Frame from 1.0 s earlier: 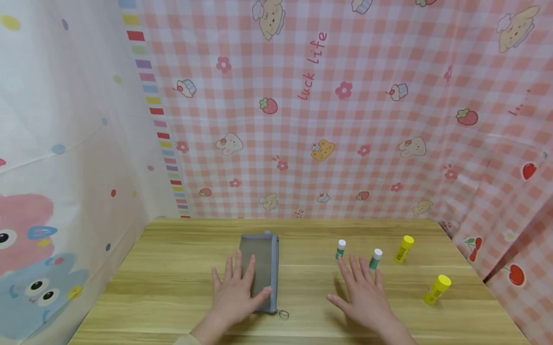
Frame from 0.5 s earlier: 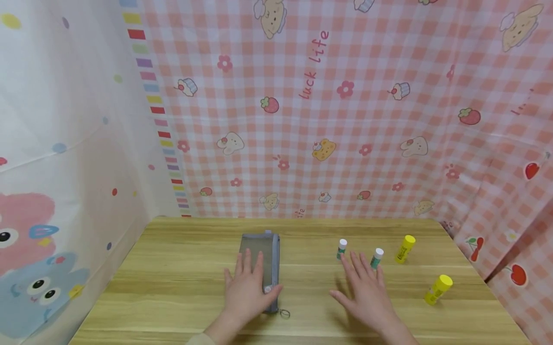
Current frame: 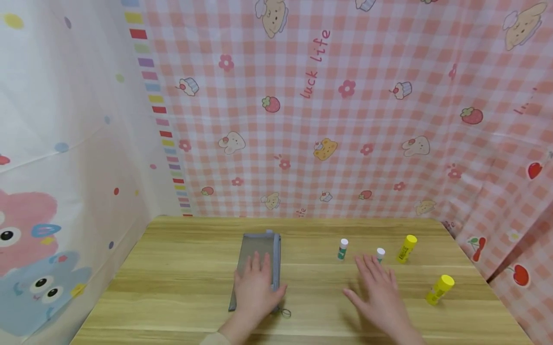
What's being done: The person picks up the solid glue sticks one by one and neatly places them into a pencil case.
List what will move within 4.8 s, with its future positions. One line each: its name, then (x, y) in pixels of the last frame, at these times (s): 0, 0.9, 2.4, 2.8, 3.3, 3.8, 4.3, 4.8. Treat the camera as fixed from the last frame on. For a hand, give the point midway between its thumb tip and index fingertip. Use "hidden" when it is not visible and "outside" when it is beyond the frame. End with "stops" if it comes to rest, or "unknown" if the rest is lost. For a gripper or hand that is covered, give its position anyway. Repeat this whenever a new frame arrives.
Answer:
left hand: (275, 264) (276, 268) (269, 266) (267, 264) (266, 262) stops
right hand: (345, 268) (376, 271) (410, 268) (423, 267) (436, 268) (436, 270) (434, 275) (426, 274)

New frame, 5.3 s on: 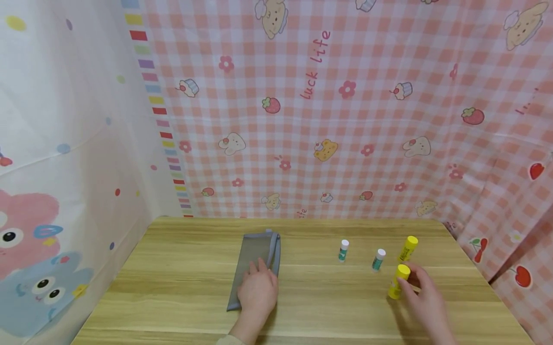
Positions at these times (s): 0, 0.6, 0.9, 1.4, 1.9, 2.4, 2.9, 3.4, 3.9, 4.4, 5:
yellow glue stick: (399, 282) (356, 277) (344, 275) (330, 273) (314, 269) (297, 263) (287, 259) (282, 261) (281, 263) (266, 256) (253, 257)
right hand: (394, 267) (353, 262) (340, 260) (327, 255) (313, 253) (298, 247) (290, 242) (283, 245) (280, 249) (280, 247) (283, 250)

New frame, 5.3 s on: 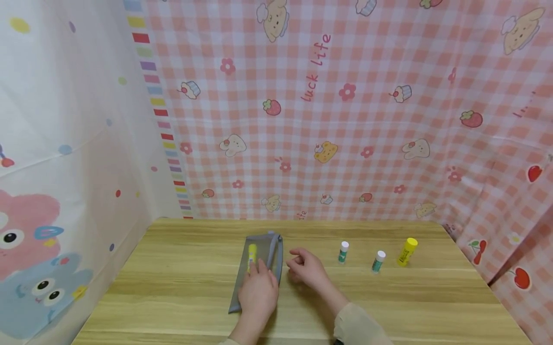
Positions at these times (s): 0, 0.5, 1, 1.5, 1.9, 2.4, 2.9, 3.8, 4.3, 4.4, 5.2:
right hand: (286, 254) (301, 254) (319, 250) (343, 247) (363, 243) (391, 244) (410, 243) (407, 242) (404, 241) (403, 241) (410, 245)

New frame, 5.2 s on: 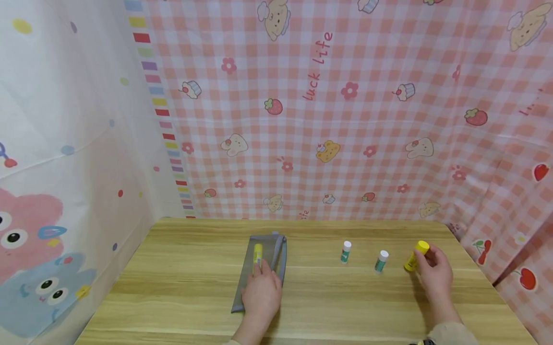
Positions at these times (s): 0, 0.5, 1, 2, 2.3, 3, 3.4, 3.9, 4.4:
yellow glue stick: (416, 256) (420, 258) (413, 258) (372, 262) (357, 263) (325, 265) (312, 263) (303, 261) (296, 262)
right hand: (414, 245) (417, 247) (409, 245) (368, 249) (353, 249) (321, 250) (311, 248) (302, 245) (295, 245)

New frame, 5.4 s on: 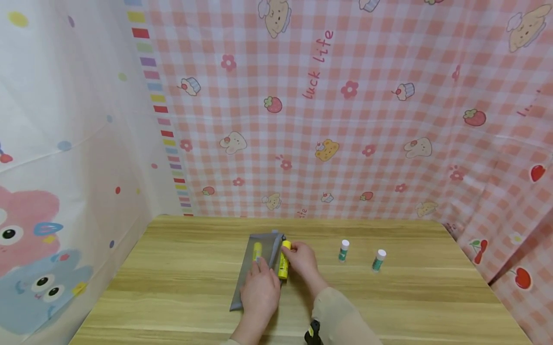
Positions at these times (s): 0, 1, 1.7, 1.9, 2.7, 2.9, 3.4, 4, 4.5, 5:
yellow glue stick: (284, 260) (280, 260) (263, 255) stops
right hand: (283, 247) (281, 248) (284, 247) (285, 247) (304, 248) (310, 249) (326, 249) (343, 246) stops

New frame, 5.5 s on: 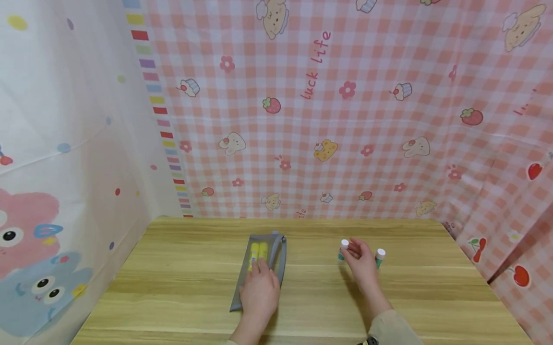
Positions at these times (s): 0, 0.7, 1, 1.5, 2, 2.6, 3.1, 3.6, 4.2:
green glue stick with white cap: (343, 250) (342, 250) (342, 252) (336, 255) (326, 256) (306, 261) (293, 262) (285, 260) (281, 262)
right hand: (342, 241) (339, 241) (339, 242) (334, 244) (324, 245) (305, 248) (292, 249) (285, 247) (280, 249)

